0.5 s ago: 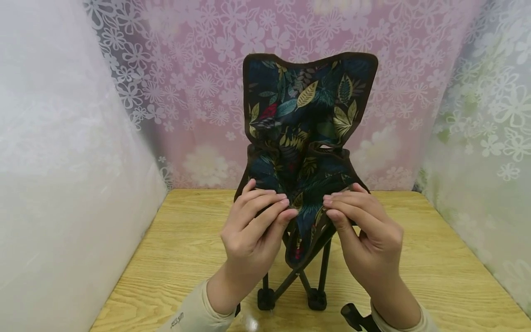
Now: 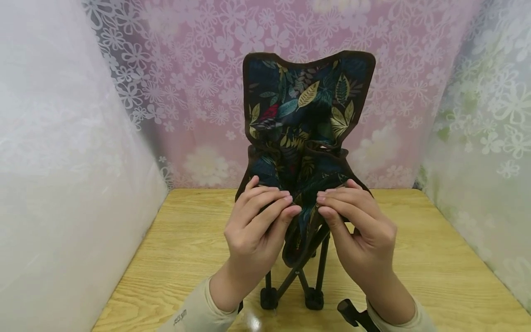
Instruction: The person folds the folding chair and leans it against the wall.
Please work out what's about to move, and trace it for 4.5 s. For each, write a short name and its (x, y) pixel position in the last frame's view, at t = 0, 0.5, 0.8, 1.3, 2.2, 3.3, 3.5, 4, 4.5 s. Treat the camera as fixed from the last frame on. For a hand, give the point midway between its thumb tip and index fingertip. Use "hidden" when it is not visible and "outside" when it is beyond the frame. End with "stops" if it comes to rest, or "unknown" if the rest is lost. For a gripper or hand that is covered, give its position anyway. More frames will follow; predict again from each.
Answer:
right hand: (327, 208) (322, 205) (320, 203) (328, 201) (349, 202) (341, 202) (337, 203) (328, 199) (322, 198)

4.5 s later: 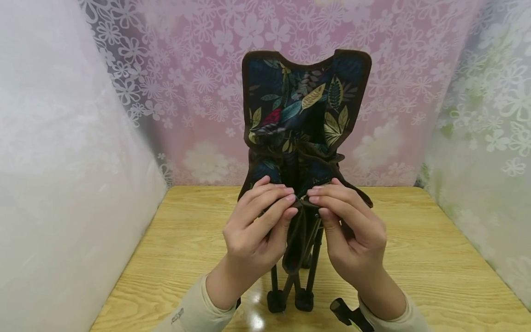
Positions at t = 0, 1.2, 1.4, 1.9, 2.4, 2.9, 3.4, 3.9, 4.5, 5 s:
left hand: (301, 202) (293, 208) (291, 209) (278, 211) (269, 214) (264, 218) (267, 222) (270, 230) (270, 234) (269, 238)
right hand: (321, 205) (329, 209) (334, 210) (349, 210) (357, 218) (354, 224) (349, 233) (344, 239) (340, 241) (337, 246)

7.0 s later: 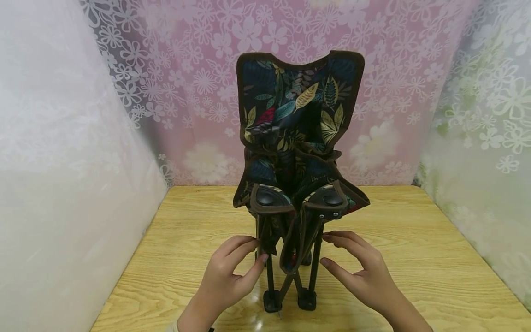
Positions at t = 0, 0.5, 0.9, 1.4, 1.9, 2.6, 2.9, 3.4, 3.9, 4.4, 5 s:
left hand: (271, 250) (272, 253) (273, 257) (274, 258) (274, 263) (274, 266) (276, 267) (277, 274) (276, 277) (276, 283) (277, 286)
right hand: (329, 248) (328, 249) (327, 248) (327, 250) (324, 252) (319, 258) (318, 261) (316, 269) (315, 275) (315, 283) (311, 284)

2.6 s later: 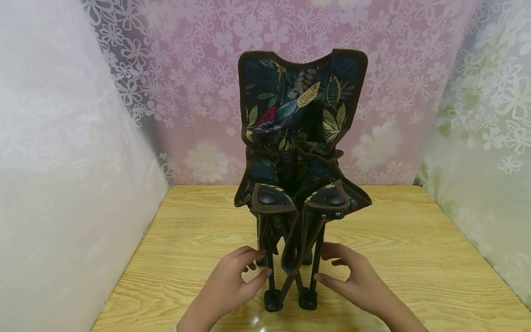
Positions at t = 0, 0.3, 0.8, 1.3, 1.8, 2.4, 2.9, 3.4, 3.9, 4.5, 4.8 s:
left hand: (275, 265) (277, 267) (278, 274) (277, 277) (277, 283) (278, 285) (279, 286) (280, 292) (279, 294) (278, 299) (278, 301)
right hand: (321, 258) (319, 261) (318, 269) (316, 275) (316, 283) (312, 284) (312, 286) (310, 287) stops

